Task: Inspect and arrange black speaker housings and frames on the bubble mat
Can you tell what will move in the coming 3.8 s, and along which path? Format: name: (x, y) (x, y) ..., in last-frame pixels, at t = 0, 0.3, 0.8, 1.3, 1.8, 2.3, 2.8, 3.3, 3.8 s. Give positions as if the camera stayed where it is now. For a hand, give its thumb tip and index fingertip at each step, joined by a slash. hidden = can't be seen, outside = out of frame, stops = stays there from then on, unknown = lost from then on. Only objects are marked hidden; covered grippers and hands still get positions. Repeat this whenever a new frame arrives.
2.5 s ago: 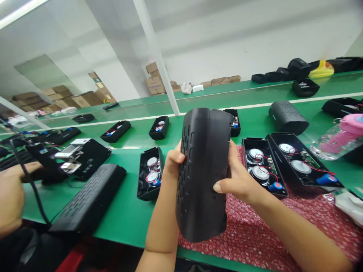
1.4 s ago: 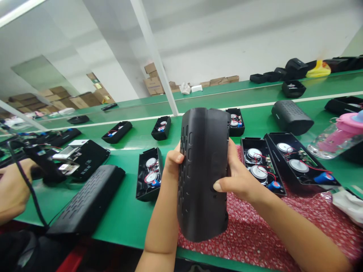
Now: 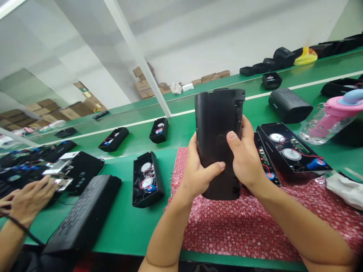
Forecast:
right hand: (229, 130)/(236, 110) (229, 132)/(237, 109) (220, 141)/(236, 109) stops

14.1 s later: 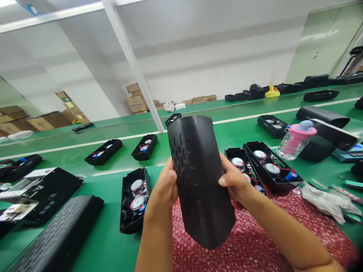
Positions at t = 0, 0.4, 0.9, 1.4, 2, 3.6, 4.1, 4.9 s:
black speaker housing with patterned shell: (201, 180) (201, 174) (199, 175) (198, 176) (200, 180) (185, 139) (196, 138) (196, 138)
open black speaker frame with two drivers: hidden hidden hidden (216, 137) (216, 137) (216, 137) (214, 132) (208, 147)
left hand: (173, 174)/(193, 149) (194, 168)/(194, 145) (189, 164)/(190, 145) (187, 163)/(190, 147) (187, 168)/(188, 147) (188, 164)/(189, 164) (190, 165)/(191, 165) (190, 161)/(188, 163)
right hand: (209, 182)/(202, 150) (213, 167)/(208, 148) (214, 175)/(205, 149) (210, 173)/(204, 148) (215, 182)/(205, 148) (183, 135)/(185, 135) (210, 140)/(211, 135) (211, 169)/(214, 166)

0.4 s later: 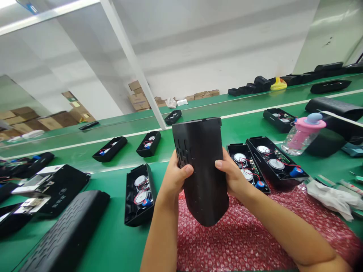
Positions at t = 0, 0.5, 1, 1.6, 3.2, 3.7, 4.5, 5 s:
black speaker housing with patterned shell: (201, 170) (199, 171) (199, 173) (200, 177) (187, 136) (197, 134) stops
open black speaker frame with two drivers: hidden hidden (217, 133) (217, 133) (217, 133) (215, 128) (207, 143) (207, 176)
left hand: (192, 165)/(193, 142) (186, 160)/(189, 142) (185, 159)/(189, 143) (184, 164)/(187, 144) (190, 161)/(190, 161) (191, 162)/(192, 162) (191, 157)/(190, 159) (165, 195)/(155, 180)
right hand: (212, 163)/(207, 144) (213, 171)/(204, 146) (210, 169)/(203, 144) (214, 178)/(204, 144) (185, 132)/(187, 131) (212, 136)/(213, 131) (212, 165)/(216, 163) (209, 208)/(204, 199)

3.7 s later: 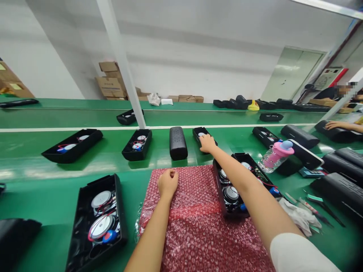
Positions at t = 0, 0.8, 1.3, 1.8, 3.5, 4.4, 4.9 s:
black speaker housing with patterned shell: (16, 242) (16, 242) (16, 242) (16, 242) outside outside outside
open black speaker frame with two drivers: (99, 221) (99, 221) (102, 215) (108, 218) (212, 224) stops
open black speaker frame with two drivers: (204, 139) (201, 159) (199, 200) (205, 200) (251, 225) stops
left hand: (174, 173)/(175, 173) (175, 169)/(172, 170) (138, 220)/(126, 201) (116, 243)/(110, 232) outside outside outside
right hand: (199, 146)/(200, 141) (201, 182)/(205, 180) (194, 236)/(189, 225) (199, 222)/(199, 219) unknown

